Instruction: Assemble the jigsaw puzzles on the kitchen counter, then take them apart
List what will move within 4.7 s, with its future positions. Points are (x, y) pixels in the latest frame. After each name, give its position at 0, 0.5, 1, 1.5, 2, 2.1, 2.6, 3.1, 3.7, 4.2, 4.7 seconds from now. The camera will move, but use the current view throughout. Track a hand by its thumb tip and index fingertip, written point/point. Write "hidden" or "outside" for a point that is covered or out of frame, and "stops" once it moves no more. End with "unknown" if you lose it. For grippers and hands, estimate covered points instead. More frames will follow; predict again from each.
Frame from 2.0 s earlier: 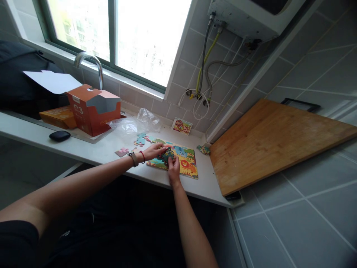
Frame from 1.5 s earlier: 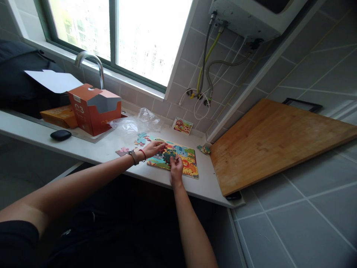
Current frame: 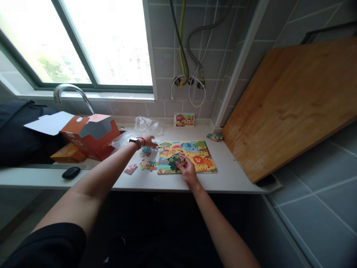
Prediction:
red and green puzzle piece: hidden (155, 145) (156, 139) (175, 152) (170, 147) (168, 144) (173, 154) hidden hidden hidden hidden
left hand: (158, 147)/(155, 140) (159, 149)/(155, 144) (164, 141)/(155, 139) (177, 149)/(177, 153) (171, 145)/(169, 148) (169, 142)/(168, 145) (173, 152)/(172, 158) (158, 152)/(157, 148) (141, 156)/(147, 143) (146, 149)/(146, 147) (145, 157)/(146, 153)

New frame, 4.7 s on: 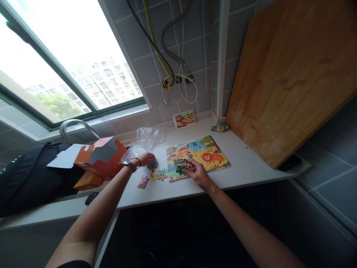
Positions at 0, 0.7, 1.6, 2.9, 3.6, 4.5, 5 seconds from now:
teal puzzle pieces: (152, 163) (152, 161) (179, 159) hidden hidden hidden hidden
pink puzzle piece: (143, 182) (143, 182) (143, 182) (143, 181) (159, 176) (162, 157) (174, 151)
yellow and teal puzzle piece: (160, 174) (160, 174) (160, 174) (160, 174) (163, 177) (174, 164) (185, 152)
left hand: (154, 167)/(154, 163) (152, 168)/(154, 161) (177, 154)/(180, 157) (148, 185)/(144, 178) (161, 178)/(158, 173) (165, 160)/(161, 161) (176, 152)/(174, 153)

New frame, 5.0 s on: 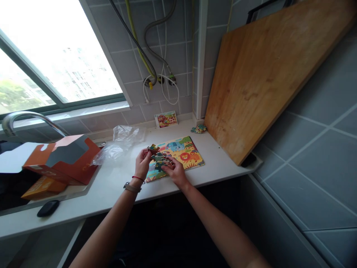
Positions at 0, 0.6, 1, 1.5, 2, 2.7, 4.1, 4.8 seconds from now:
stack of green and teal puzzle pieces: (162, 161) (166, 160) (159, 146) (159, 146) (157, 146) (157, 146) (173, 136) (200, 132)
left hand: (154, 152)/(152, 153) (162, 149)/(161, 155) (154, 136)/(155, 142) (159, 142)/(159, 145) (164, 152)/(161, 141) (167, 156)/(166, 145) (166, 155)/(160, 139) (166, 155)/(168, 152)
right hand: (161, 167)/(164, 157) (163, 164)/(170, 152) (160, 149)/(163, 137) (160, 153)/(160, 144) (161, 157)/(162, 140) (158, 163)/(162, 137) (169, 143)/(172, 134) (202, 131)/(210, 129)

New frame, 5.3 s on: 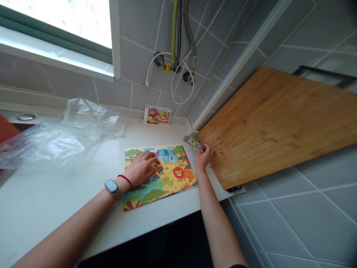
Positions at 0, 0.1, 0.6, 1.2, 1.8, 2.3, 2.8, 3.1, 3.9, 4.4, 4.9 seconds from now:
bunch of safari puzzle pieces: hidden hidden hidden hidden hidden hidden hidden hidden (145, 151) (142, 148) (150, 157)
left hand: (156, 167)/(158, 163) (156, 167)/(158, 163) (156, 167)/(158, 163) (156, 167)/(158, 163) (142, 156)/(139, 152) (139, 156)/(140, 148) (146, 151)/(145, 145) (147, 158)/(145, 145) (148, 155)/(149, 146) (149, 152)/(145, 148) (154, 159)/(151, 147)
right hand: (201, 146)/(202, 146) (196, 146)/(196, 148) (190, 149)/(188, 153) (192, 148)/(190, 149) (187, 149)/(186, 151) (187, 149)/(186, 151) (186, 149)/(184, 150) (178, 151)/(175, 152) (152, 154)/(150, 144) (160, 147)/(158, 143) (163, 147)/(161, 141)

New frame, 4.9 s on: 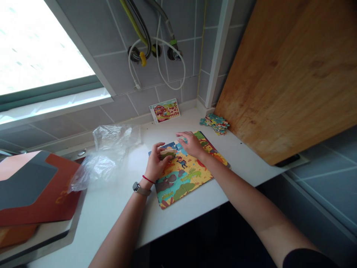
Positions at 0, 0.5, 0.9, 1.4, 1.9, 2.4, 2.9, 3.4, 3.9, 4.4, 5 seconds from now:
bunch of safari puzzle pieces: (167, 154) (170, 156) (171, 155) (171, 156) (172, 157) (172, 156) (172, 154) (172, 151) (177, 154) (173, 154) (173, 154)
left hand: (171, 156)/(165, 145) (175, 158)/(175, 156) (175, 158)/(176, 155) (176, 159)/(176, 156) (177, 159)/(178, 158) (177, 159)/(177, 157) (178, 156)/(176, 153) (177, 154)/(170, 149) (181, 158)/(178, 157) (176, 153)/(171, 152) (177, 158)/(165, 141)
right hand: (177, 141)/(174, 135) (183, 140)/(176, 134) (183, 137)/(178, 134) (184, 134)/(182, 131) (182, 143)/(178, 137) (181, 138)/(178, 130) (178, 143)/(177, 138) (180, 144)/(179, 140) (180, 146)/(181, 141) (178, 144)/(177, 146) (173, 159)/(166, 153)

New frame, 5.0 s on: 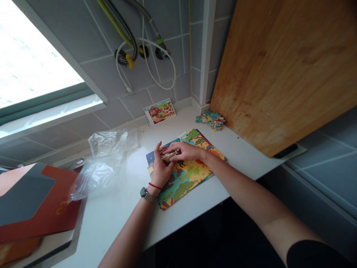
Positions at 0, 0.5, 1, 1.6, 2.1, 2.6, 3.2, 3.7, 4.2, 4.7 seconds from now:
green treetop corner puzzle piece: (192, 135) (192, 135) (192, 135) (192, 135) (185, 137) (182, 135) (157, 153) hidden hidden hidden
left hand: (175, 158)/(161, 142) (174, 158)/(162, 141) (167, 151)/(164, 145) (170, 156)/(162, 143) (171, 158)/(170, 151) (169, 160)/(172, 154) (166, 154)/(164, 149) (168, 156)/(167, 150) (169, 157)/(170, 154) (169, 158)/(171, 154)
right hand: (170, 160)/(163, 154) (169, 157)/(167, 152) (171, 160)/(168, 155) (171, 158)/(166, 147) (182, 135)/(186, 124) (186, 136)/(186, 127) (170, 146)/(169, 146) (169, 145)/(170, 144) (192, 147)/(197, 136) (194, 148)/(199, 136)

